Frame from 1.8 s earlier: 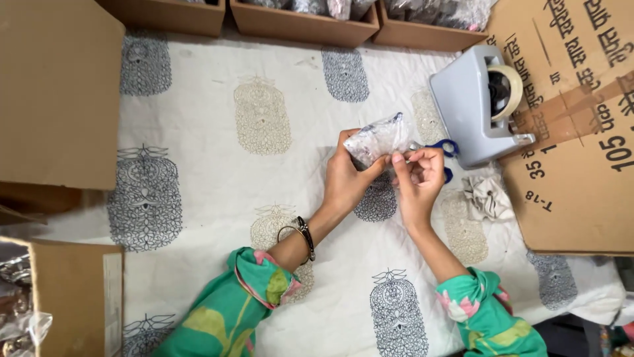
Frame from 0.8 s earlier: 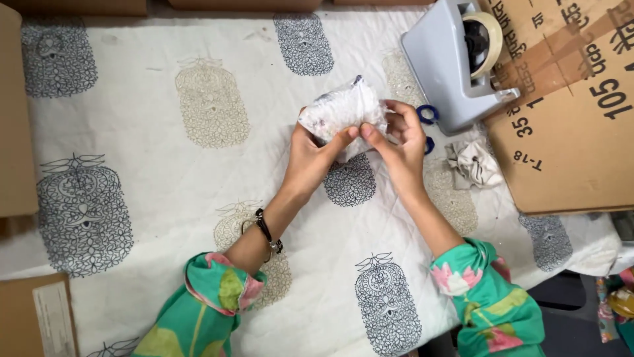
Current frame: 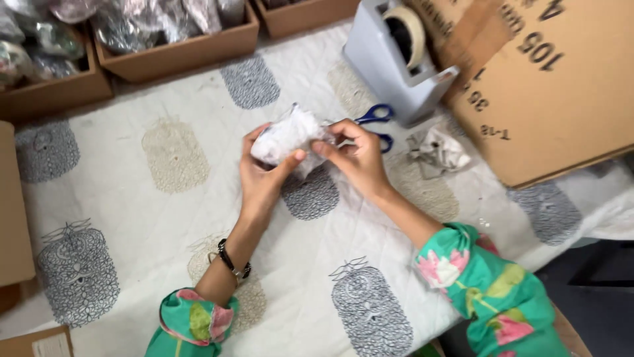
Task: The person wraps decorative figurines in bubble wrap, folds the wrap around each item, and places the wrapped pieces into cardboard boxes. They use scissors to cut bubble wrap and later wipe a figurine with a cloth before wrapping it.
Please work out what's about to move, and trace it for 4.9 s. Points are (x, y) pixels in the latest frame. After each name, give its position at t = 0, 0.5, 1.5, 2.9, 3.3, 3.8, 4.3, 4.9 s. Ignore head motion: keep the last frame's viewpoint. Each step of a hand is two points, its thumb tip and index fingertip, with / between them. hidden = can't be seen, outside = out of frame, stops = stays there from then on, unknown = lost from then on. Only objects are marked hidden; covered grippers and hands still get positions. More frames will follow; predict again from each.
bubble-wrapped figurine: (290, 139) (296, 171) (305, 171) (297, 168) (295, 166) (302, 175) (313, 175) (312, 178)
blue-handled scissors: (367, 120) (352, 137) (377, 137) (349, 170) (348, 169) (345, 173) (348, 174) (350, 167)
left hand: (304, 153)/(274, 127) (297, 157)/(290, 152) (313, 176)/(302, 160) (311, 174)/(300, 158) (310, 172)/(299, 157) (317, 175)/(307, 160) (327, 178)/(315, 162) (327, 180)/(314, 158)
right hand: (319, 147)/(325, 141) (354, 148)/(358, 135) (380, 163)/(396, 141) (354, 203)/(367, 168) (355, 197)/(371, 168) (346, 206)/(368, 173) (344, 211)/(372, 179) (363, 175)/(376, 163)

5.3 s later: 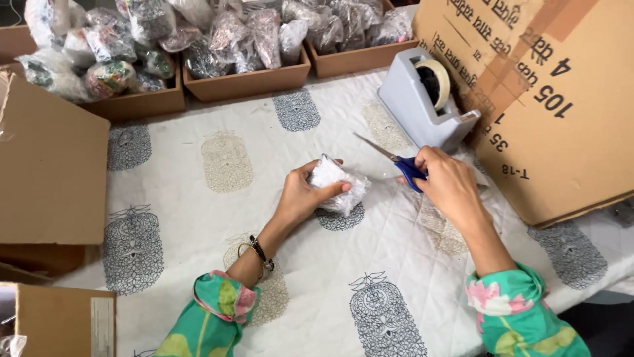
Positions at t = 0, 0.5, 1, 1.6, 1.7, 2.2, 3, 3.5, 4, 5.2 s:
bubble-wrapped figurine: (339, 184) (315, 163) (336, 182) (341, 185) (339, 186) (306, 142) outside outside stops
blue-handled scissors: (398, 161) (412, 169) (404, 173) (410, 167) stops
left hand: (348, 188)/(340, 166) (327, 170)/(318, 148) (347, 205)/(350, 179) (345, 208)/(344, 183) (347, 207)/(346, 181) (314, 159)/(305, 131) (277, 13)/outside (320, 92)/(316, 63) (358, 193)/(363, 171) (367, 190)/(371, 169)
right hand: (402, 177)/(422, 163) (415, 187)/(433, 176) (418, 203)/(430, 180) (361, 182)/(350, 178) (370, 178)/(360, 169) (365, 196)/(355, 186) (363, 202)/(350, 187) (377, 199)/(356, 185) (378, 194)/(371, 185) unknown

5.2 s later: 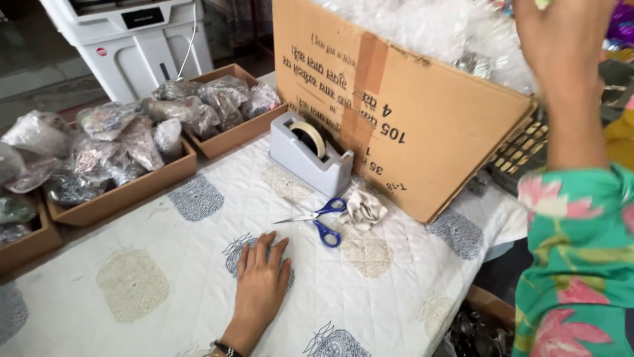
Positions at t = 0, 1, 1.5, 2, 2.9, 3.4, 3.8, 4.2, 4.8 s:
crumpled off-white cloth: (364, 210) (255, 239) (250, 253) (250, 254) (255, 245) stops
left hand: (286, 262)/(281, 240) outside/(343, 328) outside outside outside outside outside outside outside

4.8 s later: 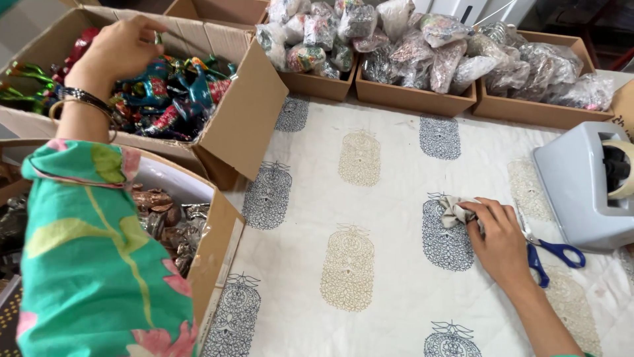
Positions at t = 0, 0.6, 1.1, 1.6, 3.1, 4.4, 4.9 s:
crumpled off-white cloth: (456, 211) (459, 206) (456, 206) (458, 207) (455, 210) (460, 210) (501, 197)
red elephant figurine: (83, 43) (83, 43) (83, 43) hidden (88, 39) (456, 199) (490, 211)
teal painted animal figurine: (153, 87) (158, 84) (175, 80) (171, 66) (185, 68) (185, 68) hidden
left hand: (166, 56)/(168, 33) (150, 97)/(147, 63) (144, 83)/(126, 63) (119, 5)/(118, 3) (93, 65)/(94, 61) (452, 190)/(456, 184) (482, 223)/(482, 188)
right hand: (471, 222)/(464, 204) (473, 218)/(469, 203) (471, 219)/(465, 200) (473, 220)/(467, 200) (471, 220)/(464, 201) (462, 232)/(462, 203) (498, 202)/(495, 195)

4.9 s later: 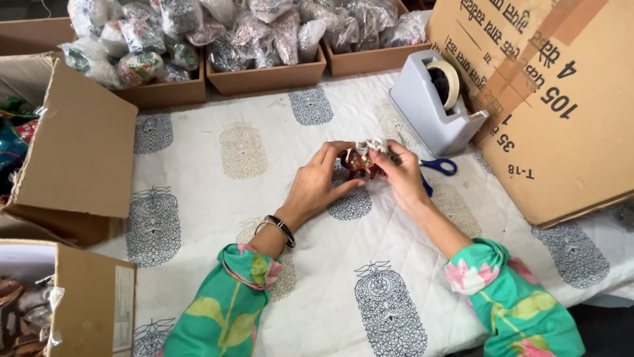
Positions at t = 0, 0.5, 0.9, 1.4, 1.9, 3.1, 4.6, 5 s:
crumpled off-white cloth: (372, 149) (352, 168) (381, 151) (359, 158) (370, 160) (386, 156) (368, 167) (388, 147)
red elephant figurine: (361, 166) (342, 171) (365, 170) (347, 168) (356, 182) (365, 167) (352, 173) (366, 172)
left hand: (360, 178)/(348, 147) (361, 192)/(347, 143) (357, 191)/(346, 148) (355, 177)/(327, 141) (347, 166)/(339, 159) (359, 190)/(354, 155) (364, 188)/(348, 162) (363, 189)/(350, 163)
right hand: (372, 155)/(368, 149) (354, 173)/(354, 162) (375, 155)/(373, 150) (361, 171)/(353, 154) (367, 161)/(373, 159) (376, 158)/(389, 156) (364, 170)/(361, 160) (381, 148)/(376, 138)

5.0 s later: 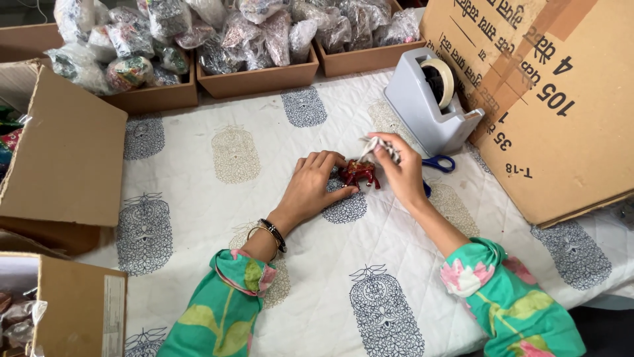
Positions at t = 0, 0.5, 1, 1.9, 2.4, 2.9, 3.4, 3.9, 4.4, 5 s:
crumpled off-white cloth: (379, 149) (382, 149) (367, 158) (347, 174) (352, 168) (353, 165) (354, 168) (362, 164) (353, 169) (378, 150)
red elephant figurine: (358, 174) (354, 171) (343, 167) (333, 166) (341, 176) (340, 171) (336, 169) (344, 173) (336, 172) (351, 169)
left hand: (355, 191)/(342, 165) (354, 196)/(336, 157) (347, 170)/(329, 155) (333, 162)/(329, 158) (336, 164)/(330, 158) (345, 172)/(333, 158) (340, 177)/(342, 150) (340, 161)/(335, 148) (352, 192)/(343, 157) (344, 185)/(345, 159)
right hand: (373, 150)/(368, 139) (371, 155)/(366, 141) (351, 169)/(351, 160) (362, 178)/(342, 164) (357, 173)/(355, 162) (358, 168)/(354, 161) (357, 171)/(352, 159) (352, 172)/(357, 162) (353, 169)/(361, 158) (372, 152)/(370, 139)

